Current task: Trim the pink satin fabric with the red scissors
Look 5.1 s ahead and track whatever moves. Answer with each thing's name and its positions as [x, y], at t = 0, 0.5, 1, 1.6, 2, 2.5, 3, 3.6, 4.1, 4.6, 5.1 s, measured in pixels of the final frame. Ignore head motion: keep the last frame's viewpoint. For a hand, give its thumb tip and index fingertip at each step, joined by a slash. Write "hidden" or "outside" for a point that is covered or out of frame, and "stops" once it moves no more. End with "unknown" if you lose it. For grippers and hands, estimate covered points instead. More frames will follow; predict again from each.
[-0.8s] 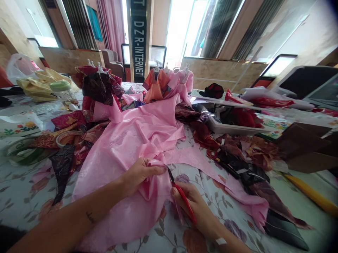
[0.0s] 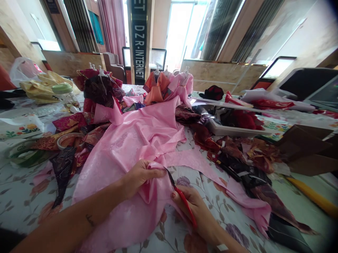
right hand: [171, 188]/[181, 206] [167, 191]/[180, 205] [170, 190]/[181, 206] [173, 189]/[188, 203] [168, 190]/[183, 203] [168, 190]/[182, 206] [168, 194]/[180, 207] [169, 192]/[182, 206] [167, 194]/[181, 205] [167, 193]/[180, 206] [166, 196]/[178, 208]

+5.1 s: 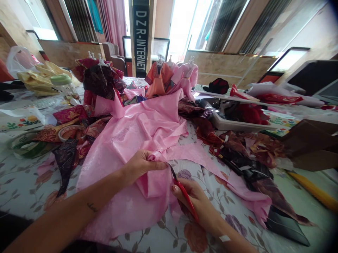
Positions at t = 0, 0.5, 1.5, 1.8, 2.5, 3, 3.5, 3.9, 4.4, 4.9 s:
red-handled scissors: [181, 188] [182, 189] [184, 184] [183, 186] [184, 188] [184, 189] [183, 189] [190, 182] [192, 182] [186, 185]
left hand: [169, 165]/[150, 167] [169, 168]/[157, 171] [166, 158]/[161, 162] [168, 163]/[158, 167] [168, 164]/[157, 169] [170, 168]/[163, 171] [170, 168]/[161, 171] [165, 167]/[161, 166] [157, 133]/[157, 137] [172, 157]/[164, 159]
right hand: [168, 187]/[180, 199] [168, 187]/[183, 199] [173, 181]/[186, 196] [170, 185]/[185, 199] [173, 185]/[182, 201] [173, 186]/[179, 202] [172, 187]/[184, 201] [178, 179]/[191, 194] [180, 175]/[194, 191] [176, 179]/[192, 191]

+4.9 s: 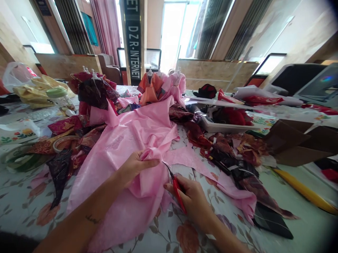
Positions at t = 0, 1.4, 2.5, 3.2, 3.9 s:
left hand: [160, 161]/[154, 164] [161, 169]/[161, 171] [163, 170]/[162, 172] [160, 166]/[156, 169] [162, 170]/[160, 170]
right hand: [166, 182]/[181, 193] [162, 185]/[172, 198] [161, 187]/[175, 198] [164, 183]/[174, 197] [160, 186]/[173, 198]

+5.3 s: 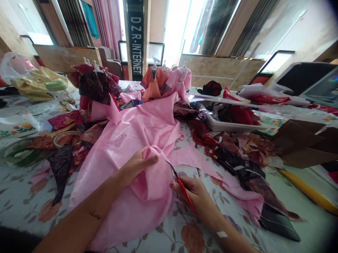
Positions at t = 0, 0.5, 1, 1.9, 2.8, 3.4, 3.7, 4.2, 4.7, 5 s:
left hand: [158, 155]/[157, 158] [161, 157]/[157, 164] [167, 168]/[161, 171] [166, 166]/[162, 169] [166, 168]/[162, 171] [169, 168]/[161, 173] [166, 167]/[162, 170] stops
right hand: [169, 181]/[183, 194] [167, 183]/[181, 196] [166, 182]/[181, 196] [165, 183]/[179, 196] [164, 187]/[177, 199] [166, 183]/[179, 198] [167, 181]/[180, 197] [167, 182]/[180, 198] stops

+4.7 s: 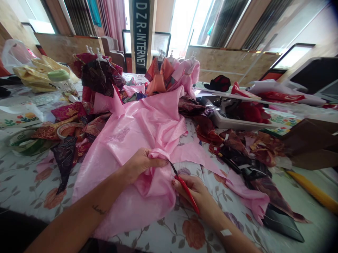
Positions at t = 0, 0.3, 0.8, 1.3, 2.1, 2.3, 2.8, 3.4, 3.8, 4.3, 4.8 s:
red-handled scissors: [183, 183] [182, 183] [185, 182] [183, 185] [182, 183] [184, 182] [195, 179] [183, 182] stops
large pink satin fabric: [138, 146] [138, 146] [138, 146] [138, 147] [138, 147] [137, 147] [139, 154] [137, 146] stops
left hand: [170, 162]/[164, 164] [170, 163]/[165, 164] [168, 161]/[164, 163] [170, 166]/[166, 167] [171, 166]/[168, 167] [168, 166]/[165, 165] [152, 142]/[150, 146] [164, 152]/[162, 157] [168, 156]/[162, 163] [167, 160]/[165, 160] [169, 163]/[167, 162]
right hand: [171, 179]/[184, 194] [170, 179]/[185, 194] [172, 177]/[184, 193] [170, 180]/[183, 193] [169, 180]/[185, 194] [172, 178]/[187, 193] [182, 173]/[194, 192] [171, 176]/[183, 191] [168, 177]/[182, 191] [170, 177]/[182, 193] [171, 180]/[181, 194]

